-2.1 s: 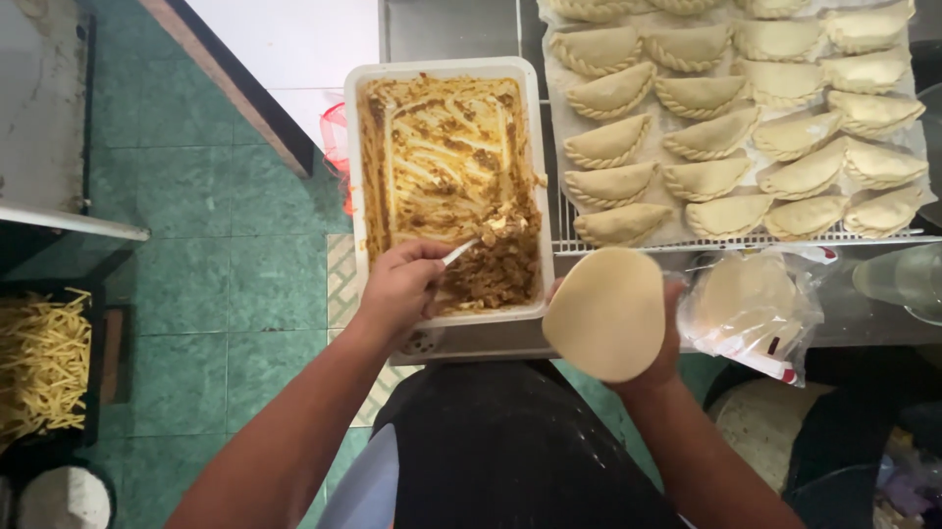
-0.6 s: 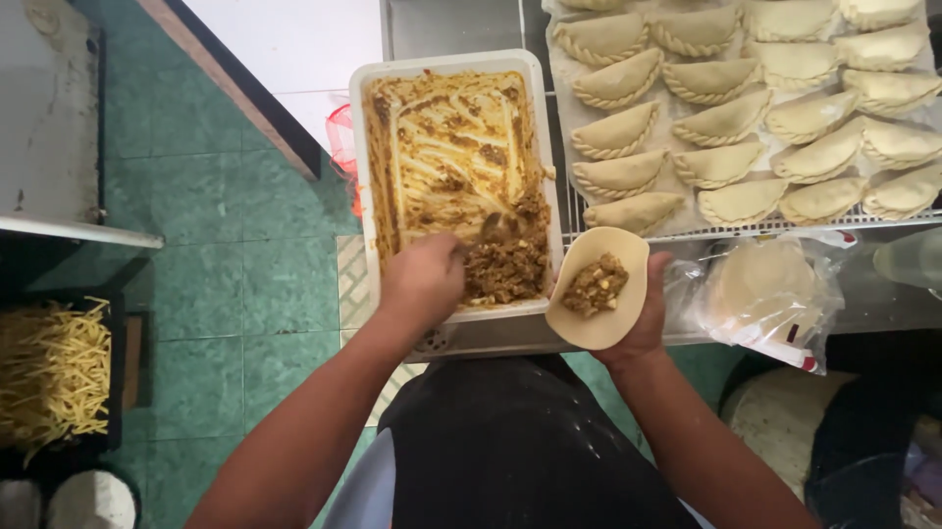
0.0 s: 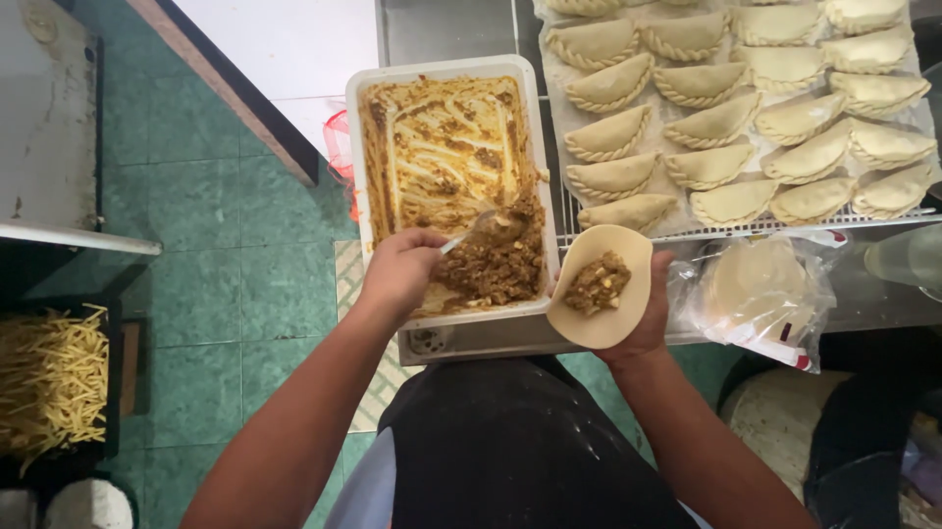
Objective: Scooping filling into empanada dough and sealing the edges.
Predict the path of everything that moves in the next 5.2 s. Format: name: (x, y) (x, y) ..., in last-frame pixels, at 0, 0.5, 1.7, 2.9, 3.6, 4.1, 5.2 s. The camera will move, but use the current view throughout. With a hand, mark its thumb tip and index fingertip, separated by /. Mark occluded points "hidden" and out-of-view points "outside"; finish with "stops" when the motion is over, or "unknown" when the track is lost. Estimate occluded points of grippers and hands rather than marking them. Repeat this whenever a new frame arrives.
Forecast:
metal spoon: (462, 237) (548, 266) (476, 249) (633, 278) stops
dough disc with filling (empanada): (601, 287) (568, 249) (595, 265) (771, 262) (874, 277) (846, 347) (845, 353)
left hand: (441, 258)/(449, 244) (510, 301)/(524, 280) (433, 284)/(445, 264) (821, 322)/(815, 259) (869, 311)/(862, 269) (850, 354)/(869, 329) (866, 363)/(885, 335)
right hand: (677, 254)/(604, 238) (654, 222)/(573, 197) (689, 240)/(610, 217) (790, 239)/(717, 233) (903, 274)/(876, 220) (845, 342)/(843, 317) (843, 353)/(850, 339)

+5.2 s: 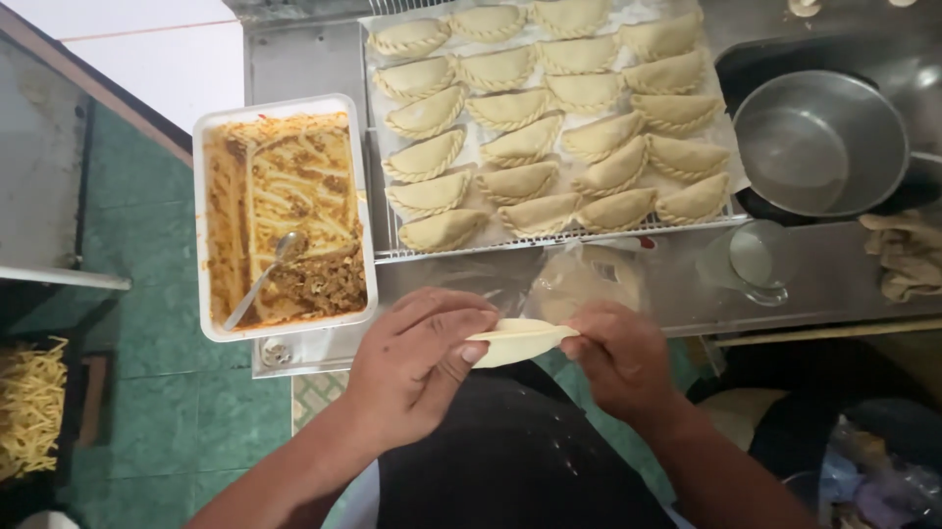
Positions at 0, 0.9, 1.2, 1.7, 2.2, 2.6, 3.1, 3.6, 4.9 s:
dough disc with filling (empanada): (521, 341) (535, 354) (557, 350) (541, 335) (546, 336) (536, 345) (530, 344) (523, 339) (510, 339)
left hand: (483, 343)/(492, 317) (517, 343)/(512, 323) (527, 341)/(529, 317) (480, 327)/(486, 312) (493, 337)/(493, 281) (500, 332)/(512, 296) (505, 332)/(507, 314) (498, 326)/(498, 303) (505, 324)/(514, 302)
right hand: (564, 346)/(567, 332) (550, 370)/(516, 317) (583, 361)/(549, 328) (575, 343)/(540, 312) (583, 348)/(549, 310) (564, 358)/(532, 322) (554, 356)/(527, 320) (548, 348)/(525, 317) (517, 333)/(510, 313)

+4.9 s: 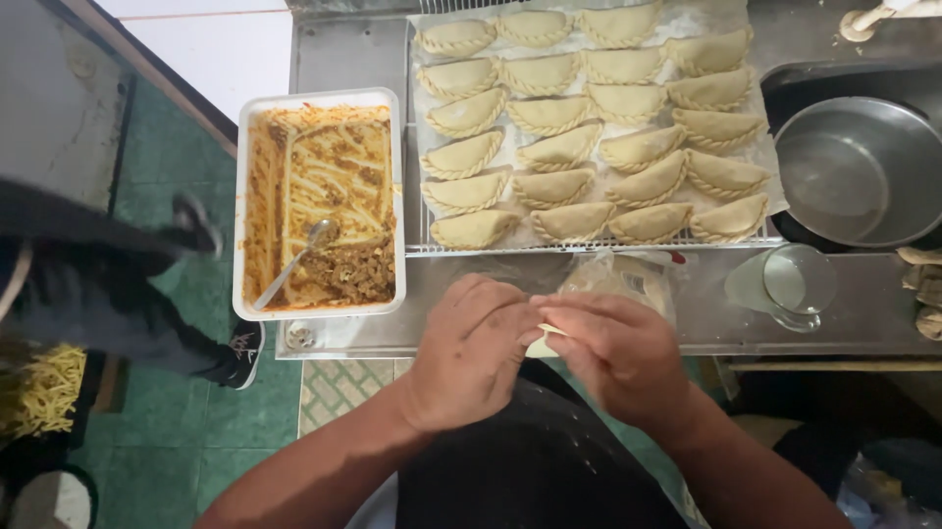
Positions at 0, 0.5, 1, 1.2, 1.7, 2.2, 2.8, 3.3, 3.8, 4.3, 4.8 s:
dough disc with filling (empanada): (545, 339) (553, 341) (556, 327) (554, 323) (552, 319) (558, 333) (549, 354) (558, 356) (564, 350) (567, 353) (555, 357)
left hand: (542, 324)/(553, 303) (547, 330)/(554, 310) (534, 318)/(538, 300) (531, 316)/(535, 299) (516, 307)/(523, 292) (518, 327)/(522, 311) (533, 341)/(530, 328) (539, 354)/(543, 305) (536, 323)/(547, 310) (536, 327)/(543, 300) (527, 314)/(535, 306)
right hand: (550, 334)/(545, 314) (562, 337)/(547, 310) (582, 325)/(573, 305) (589, 320)/(584, 298) (593, 313)/(596, 298) (605, 361)/(587, 272) (573, 372)/(547, 324) (580, 360)/(556, 333) (566, 349)/(548, 313) (556, 335)/(539, 309) (544, 323)/(535, 306)

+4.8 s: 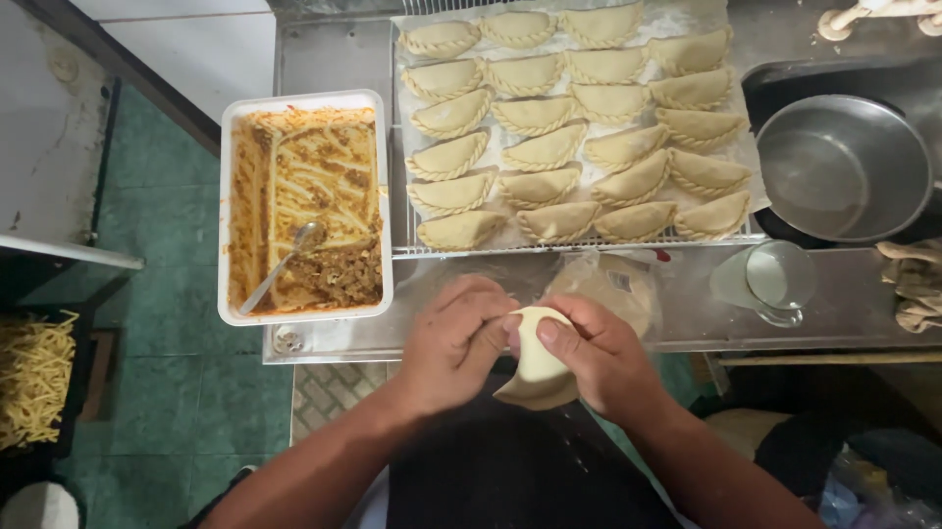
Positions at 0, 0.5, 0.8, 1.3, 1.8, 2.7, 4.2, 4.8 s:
dough disc with filling (empanada): (539, 359) (532, 363) (523, 350) (498, 347) (447, 357) (415, 356) (409, 357) (415, 346)
left hand: (510, 317)/(519, 309) (509, 330)/(516, 314) (513, 330)/(513, 296) (491, 333)/(493, 300) (437, 349)/(450, 320) (414, 350)/(420, 325) (410, 347)/(408, 331) (422, 348)/(422, 328)
right hand: (528, 325)/(519, 309) (511, 345)/(504, 326) (517, 345)/(513, 334) (499, 349)/(494, 326) (466, 359)/(453, 343) (420, 363)/(412, 346) (437, 356)/(422, 335) (433, 341)/(422, 348)

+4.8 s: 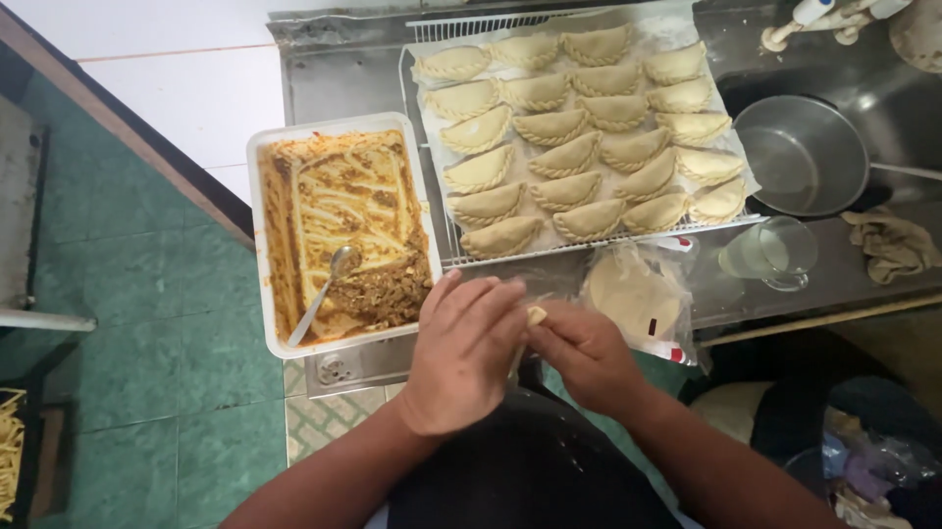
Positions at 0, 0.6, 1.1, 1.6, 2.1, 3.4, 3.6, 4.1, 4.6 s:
dough disc with filling (empanada): (527, 332) (546, 353) (585, 267) (700, 34) (632, 34) (674, 34) (684, 34) (684, 34) hidden
left hand: (533, 334)/(534, 312) (560, 367)/(554, 298) (584, 309)/(580, 263) (552, 349)/(537, 320) (528, 436)/(500, 407) (603, 312)/(589, 296) (595, 306)/(582, 300) (598, 292)/(579, 282) (591, 295)/(578, 281)
right hand: (531, 328)/(516, 339) (560, 304)/(543, 327) (592, 289)/(575, 257) (702, 52)/(717, 38) (641, 34)/(635, 20) (683, 337)/(700, 315) (673, 319)/(684, 302) (665, 353)/(663, 281) (653, 348)/(670, 280)

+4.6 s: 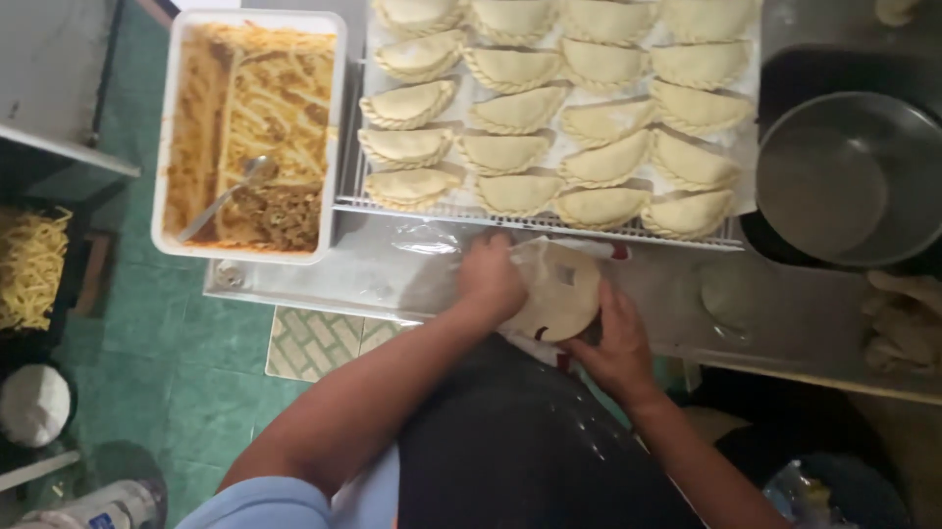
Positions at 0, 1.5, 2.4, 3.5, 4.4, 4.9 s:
plain round dough disc: hidden hidden (465, 256) (619, 330) (580, 319) (576, 329)
left hand: (510, 270)/(505, 251) (542, 276)/(521, 268) (450, 252)/(444, 242) (507, 334)/(508, 284) (535, 331)/(516, 273) (566, 298)/(568, 258)
right hand: (556, 344)/(603, 278) (553, 339)/(599, 276) (553, 342)/(595, 279) (653, 349)/(670, 332) (614, 329)/(629, 302) (632, 308)/(625, 293)

